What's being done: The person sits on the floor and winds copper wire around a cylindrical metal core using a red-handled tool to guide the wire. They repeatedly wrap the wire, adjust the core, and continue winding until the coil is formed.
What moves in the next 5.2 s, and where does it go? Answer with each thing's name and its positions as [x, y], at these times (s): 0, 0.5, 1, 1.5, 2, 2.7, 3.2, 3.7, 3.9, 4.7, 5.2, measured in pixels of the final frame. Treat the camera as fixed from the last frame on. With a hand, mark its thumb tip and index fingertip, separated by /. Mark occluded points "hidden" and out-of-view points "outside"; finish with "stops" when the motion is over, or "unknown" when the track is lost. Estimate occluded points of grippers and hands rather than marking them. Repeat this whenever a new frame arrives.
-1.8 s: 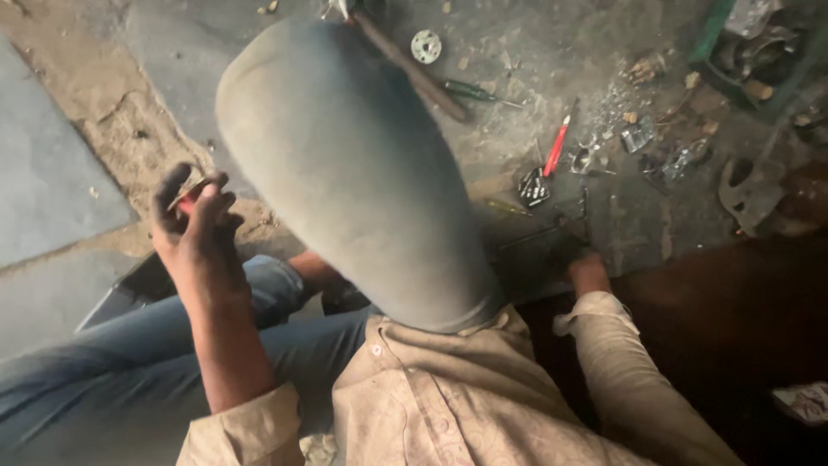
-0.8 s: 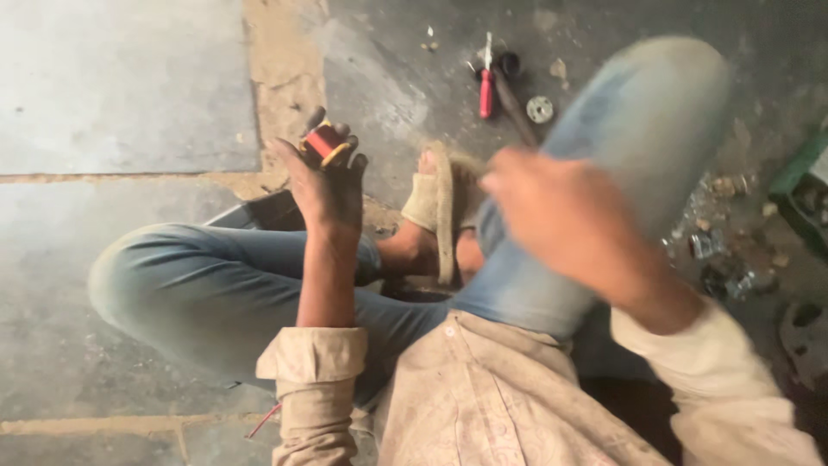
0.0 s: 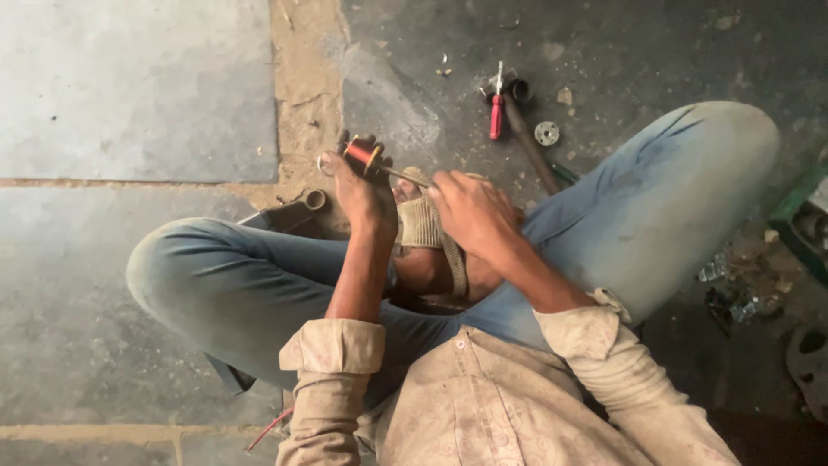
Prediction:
small spool of copper wire: [362, 155] [415, 173] [409, 166] [411, 149] [417, 162] [409, 155] [412, 147] stops
amber-handled screwdriver: [424, 183] [436, 174] [424, 165] [426, 149] [433, 160] [425, 154] [435, 146] stops
left hand: [324, 147]/[349, 123] [378, 163]/[400, 149] [394, 164]/[418, 156] [450, 176]/[459, 167] [486, 201]/[490, 197] [493, 212]/[488, 210] [485, 214]/[472, 237] [452, 229]/[436, 231] [428, 206]/[407, 202] [460, 208]/[462, 192] [443, 209]/[445, 187]
right hand: [432, 190]/[439, 185] [425, 169]/[426, 140] [407, 152]/[408, 125] [408, 136]/[415, 110] [423, 154]/[419, 134] [410, 147]/[409, 125] [436, 106]/[408, 92] [463, 216]/[429, 193] [452, 219]/[444, 199] [521, 46]/[487, 53] [459, 131]/[436, 112]

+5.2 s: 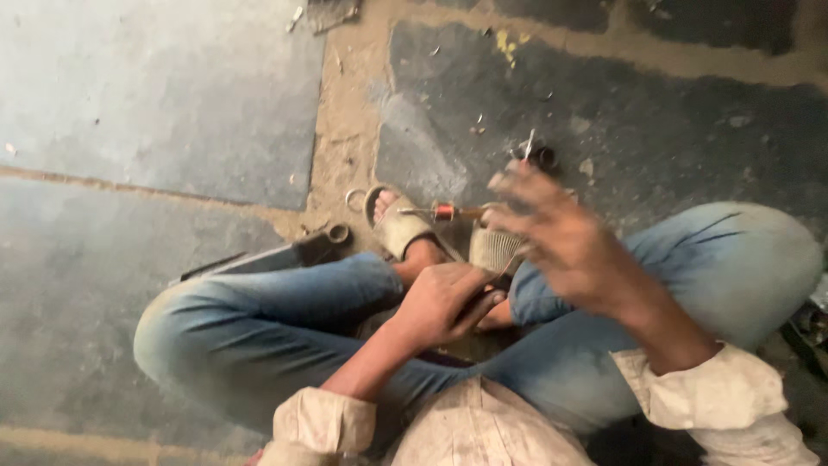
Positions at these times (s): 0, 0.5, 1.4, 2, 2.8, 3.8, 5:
left hand: [489, 299]/[493, 279] [471, 287]/[469, 277] [401, 233]/[408, 238] [283, 210]/[316, 212] [288, 199]/[280, 186] [439, 234]/[446, 218] [472, 297]/[488, 273]
right hand: [523, 247]/[501, 224] [521, 338]/[482, 296] [547, 234]/[509, 257] [799, 173]/[755, 177] [809, 262]/[779, 251] [653, 249]/[633, 277] [546, 335]/[535, 335]

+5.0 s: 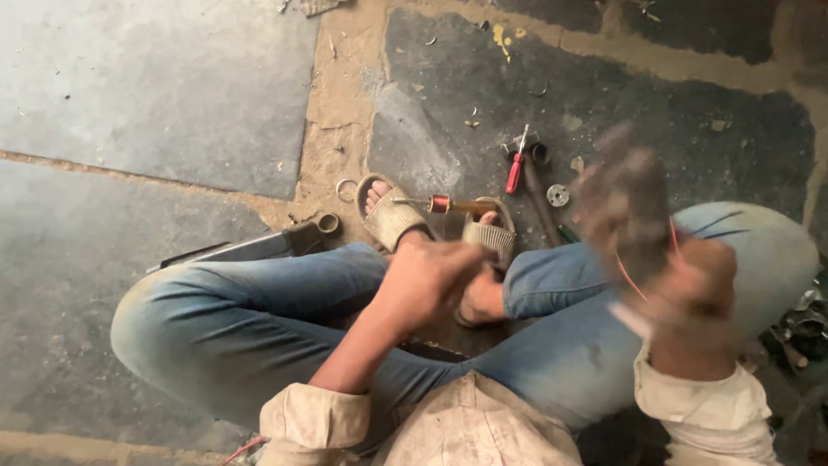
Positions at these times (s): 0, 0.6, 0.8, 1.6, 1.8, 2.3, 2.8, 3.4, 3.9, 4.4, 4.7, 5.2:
coil of copper wire loops: [644, 265] [549, 232] [552, 245] [566, 311] [571, 332] [623, 269] [678, 201] [606, 232] [565, 251] [645, 313] [537, 294] [643, 334]
left hand: [474, 279]/[491, 254] [457, 289]/[478, 264] [470, 279]/[478, 263] [469, 291]/[478, 274] [467, 281]/[470, 267] [467, 263]/[469, 248] [480, 287]/[478, 275] [419, 229]/[425, 225] [445, 279]/[455, 256] [461, 266]/[451, 258] [460, 278]/[443, 273] [476, 289]/[472, 278]
right hand: [560, 310]/[547, 311] [546, 276]/[541, 261] [598, 371]/[588, 374] [583, 276]/[568, 259] [618, 363]/[590, 361] [603, 307]/[598, 298] [615, 265]/[596, 238] outside/[760, 281] [558, 299]/[550, 260] [630, 314]/[575, 303] [569, 320]/[533, 312] [603, 313]/[561, 296]

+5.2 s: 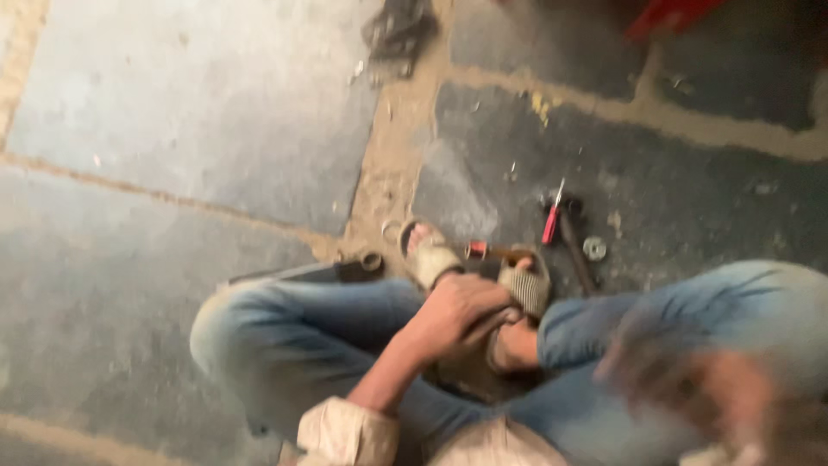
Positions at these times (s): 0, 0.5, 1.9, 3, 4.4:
coil of copper wire loops: [679, 375] [616, 246] [585, 268] [562, 405] hidden
right hand: [638, 353]/[595, 333] [602, 307]/[574, 281] [604, 325]/[565, 305] [590, 398]/[550, 391] [541, 352]/[536, 348]

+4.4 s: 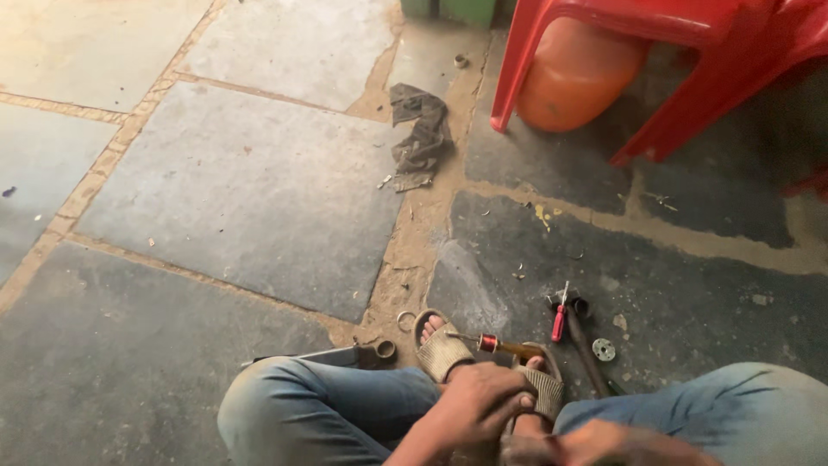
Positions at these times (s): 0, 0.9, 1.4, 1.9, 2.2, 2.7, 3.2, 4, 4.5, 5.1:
coil of copper wire loops: hidden [604, 335] [606, 345] [609, 357] [546, 411] [563, 378] [582, 342] outside [610, 356] [604, 447]
left hand: [526, 404]/[523, 395] [525, 407]/[522, 398] [524, 400]/[520, 389] [528, 408]/[531, 392] [516, 393]/[514, 383] [531, 409]/[528, 396] [527, 405]/[526, 391] [517, 389]/[507, 385] [528, 402]/[525, 389] [528, 406]/[521, 396]
right hand: [563, 447]/[558, 444] [589, 383]/[572, 367] [579, 449]/[550, 449] [600, 392]/[569, 377] [573, 444]/[540, 441] outside/[554, 459] [553, 409]/[543, 419] outside [570, 438]/[543, 416] outside

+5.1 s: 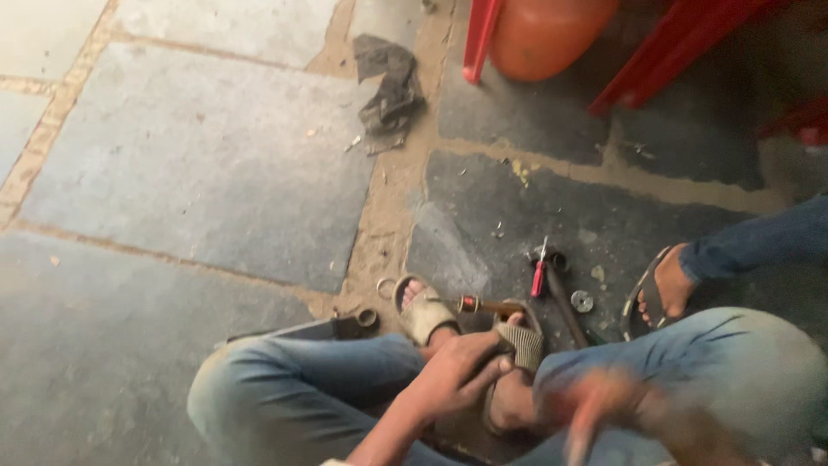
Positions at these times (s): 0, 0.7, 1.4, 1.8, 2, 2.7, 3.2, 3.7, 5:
coil of copper wire loops: [582, 395] [584, 381] [534, 379] [560, 323] [603, 405] [518, 427] [526, 364] [546, 439] [586, 285]
left hand: [507, 364]/[500, 354] [507, 362]/[502, 353] [493, 351]/[494, 343] [470, 323]/[470, 318] [479, 319]/[479, 313] [405, 301]/[413, 305] [490, 360]/[487, 349] [496, 369]/[498, 356] [506, 361]/[502, 355]
right hand: [549, 430]/[541, 426] [542, 422]/[519, 425] [572, 340]/[530, 389] [581, 333]/[534, 348] [601, 414]/[568, 424] [543, 428]/[523, 434] [540, 390]/[520, 382] [567, 449]/outside [557, 360]/[526, 328]

